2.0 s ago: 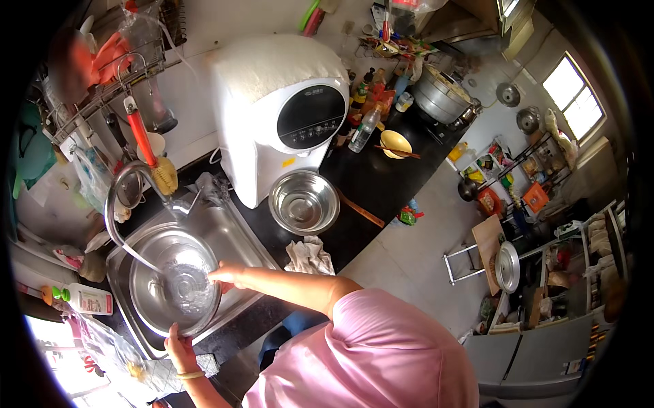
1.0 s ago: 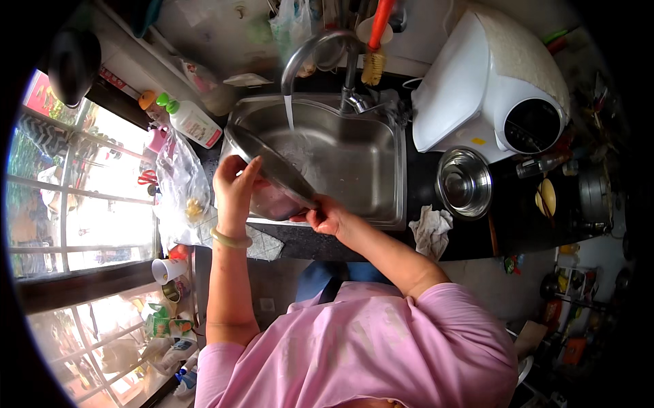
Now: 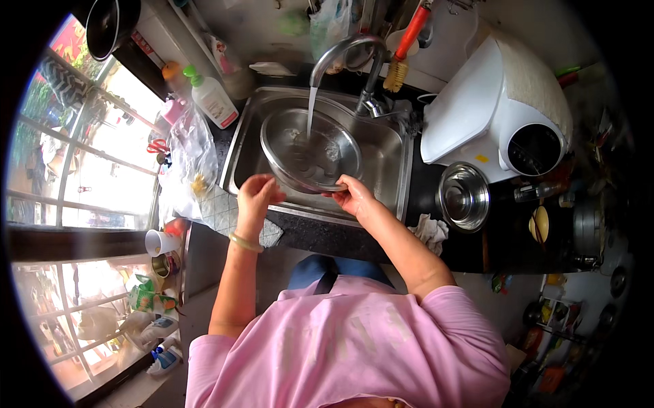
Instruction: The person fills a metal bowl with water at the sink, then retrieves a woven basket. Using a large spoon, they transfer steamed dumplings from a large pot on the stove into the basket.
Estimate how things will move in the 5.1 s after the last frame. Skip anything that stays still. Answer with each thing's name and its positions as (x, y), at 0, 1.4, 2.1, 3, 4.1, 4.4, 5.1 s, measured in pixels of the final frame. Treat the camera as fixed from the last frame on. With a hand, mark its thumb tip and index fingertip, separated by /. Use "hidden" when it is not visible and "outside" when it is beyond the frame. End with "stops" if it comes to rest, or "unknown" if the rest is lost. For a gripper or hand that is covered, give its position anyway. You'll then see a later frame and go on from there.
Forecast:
large stainless steel bowl: (311, 150) (320, 148) (315, 170) (298, 162) stops
left hand: (273, 180)/(274, 178) (285, 193)/(289, 198) (288, 199)/(289, 202) (273, 191)/(272, 194) stops
right hand: (337, 179)/(336, 182) (358, 175)/(355, 176) (349, 190)/(349, 196) (365, 227)/(372, 214) (363, 231)/(369, 216) stops

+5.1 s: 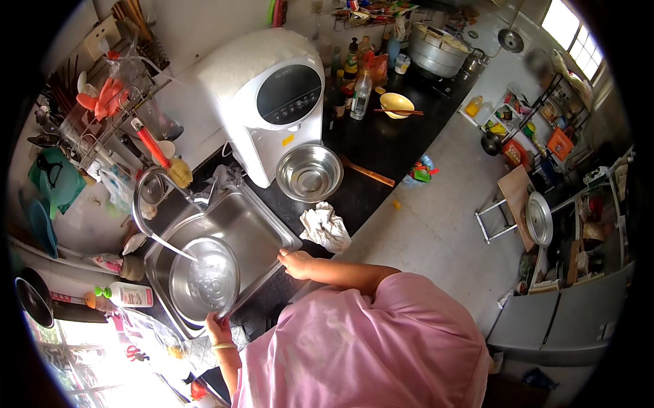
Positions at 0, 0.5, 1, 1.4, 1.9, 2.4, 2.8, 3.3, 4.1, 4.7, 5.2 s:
large stainless steel bowl: (204, 279) (204, 280) (205, 281) (205, 281) (204, 281) (205, 281) (204, 282) (204, 284) (216, 274) (365, 233) (456, 178)
left hand: (214, 312)/(215, 311) (214, 314)/(214, 312) (218, 309)/(220, 308) (218, 309)/(221, 307) (218, 308)/(222, 306) (218, 308)/(221, 306) (219, 308)/(223, 307) (221, 313)/(224, 311) (220, 316)/(219, 318) (331, 281)/(329, 276) (425, 201)/(423, 199)
right hand: (288, 271)/(281, 256) (290, 271)/(282, 255) (293, 267)/(284, 252) (294, 268)/(285, 252) (294, 267)/(284, 252) (295, 267)/(285, 251) (291, 263)/(284, 250) (228, 208)/(228, 193) (250, 261)/(253, 257) (393, 240)/(393, 237) (473, 202)/(471, 201)

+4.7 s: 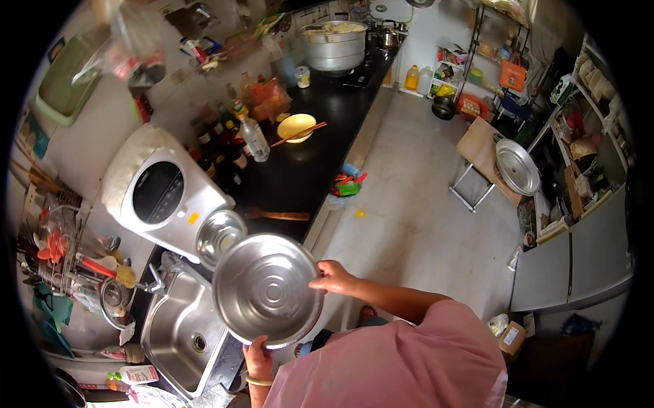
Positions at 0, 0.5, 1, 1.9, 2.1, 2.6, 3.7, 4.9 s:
large stainless steel bowl: (268, 290) (370, 183) (378, 120) (350, 98) stops
left hand: (262, 337)/(259, 332) (343, 225)/(343, 221) (361, 157)/(361, 158) (342, 127)/(342, 128) (340, 127)/(341, 129) (340, 126)/(343, 130) (382, 99)/(382, 101) (432, 121)/(431, 122)
right hand: (310, 284)/(312, 279) (406, 200)/(405, 198) (412, 140)/(411, 140) (369, 105)/(369, 106) (366, 104)/(366, 106) (390, 112)/(390, 117) (428, 115)/(429, 121) (482, 188)/(478, 192)

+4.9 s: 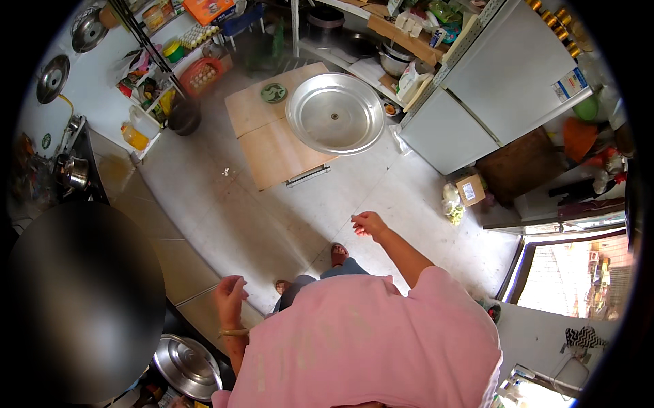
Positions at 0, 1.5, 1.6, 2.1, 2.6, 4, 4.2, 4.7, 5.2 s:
large round metal lid: (334, 114) (331, 82) (331, 74) (345, 41) (330, 52) (258, 102) (258, 102) (258, 102) hidden
woven wicker basket: hidden hidden (329, 152) (336, 134) (300, 169) (232, 217) (213, 226) (187, 253) (157, 270)
left hand: (242, 281)/(241, 278) (324, 162)/(323, 167) (326, 153)/(327, 160) (326, 158)/(326, 163) (300, 204)/(299, 203) (253, 253)/(252, 252) (238, 260)/(238, 261) (217, 284)/(217, 282) (185, 296)/(189, 291)
right hand: (351, 216)/(352, 222) (369, 137)/(370, 139) (374, 128)/(375, 130) (397, 97)/(398, 97) (367, 107)/(370, 107) (336, 154)/(340, 158) (277, 165)/(278, 170) (206, 210)/(202, 207) (166, 224)/(164, 226)

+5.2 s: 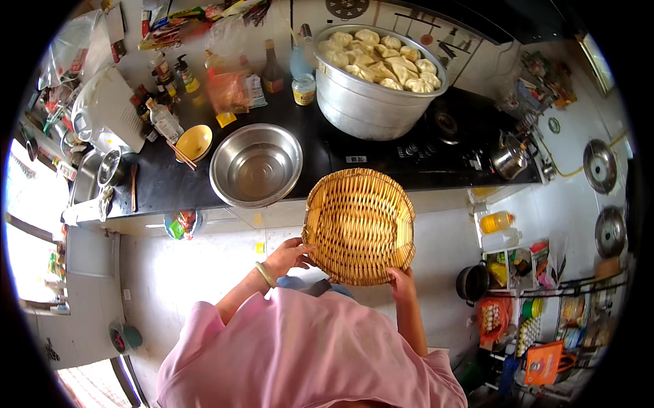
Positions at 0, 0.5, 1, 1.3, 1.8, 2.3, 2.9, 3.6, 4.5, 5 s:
woven wicker basket: (359, 226) (263, 173) (201, 188) (214, 182) (241, 160) (279, 155) (289, 154) (293, 149) (296, 144) (276, 144)
left hand: (312, 244)/(316, 245) (237, 241)/(237, 228) (196, 249)/(192, 251) (200, 242)/(198, 233) (222, 226)/(222, 214) (254, 219)/(250, 203) (264, 224)/(259, 206) (267, 216)/(264, 199) (267, 212)/(265, 195) (254, 214)/(250, 197)
right hand: (388, 267)/(391, 258) (338, 181)/(328, 180) (270, 187)/(269, 179) (260, 186)/(257, 181) (356, 77)/(346, 66) (368, 85)/(350, 74) (372, 81)/(365, 65) (369, 82)/(366, 67) (379, 65)/(380, 57) (363, 143)/(366, 145)

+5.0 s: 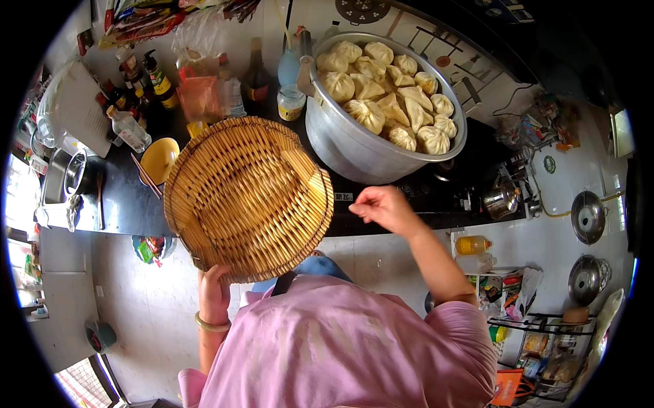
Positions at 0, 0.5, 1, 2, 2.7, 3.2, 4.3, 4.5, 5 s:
woven wicker basket: (248, 199) (267, 209) (355, 247) (457, 149) (465, 160) (465, 160) hidden hidden hidden
left hand: (225, 270)/(220, 248) (229, 267)/(230, 252) (286, 279)/(295, 273) (342, 252)/(344, 247) (301, 269)/(301, 265) (213, 313)/(215, 306) (98, 323)/(99, 319) (81, 309)/(82, 305) (55, 264)/(57, 262)
right hand: (354, 206)/(356, 206) (322, 235)/(319, 226) (395, 286)/(395, 275) (461, 174)/(455, 174) (392, 215)/(390, 217) (302, 226)/(301, 227) (106, 230)/(110, 230) (101, 223)/(104, 223) (94, 220)/(97, 221)

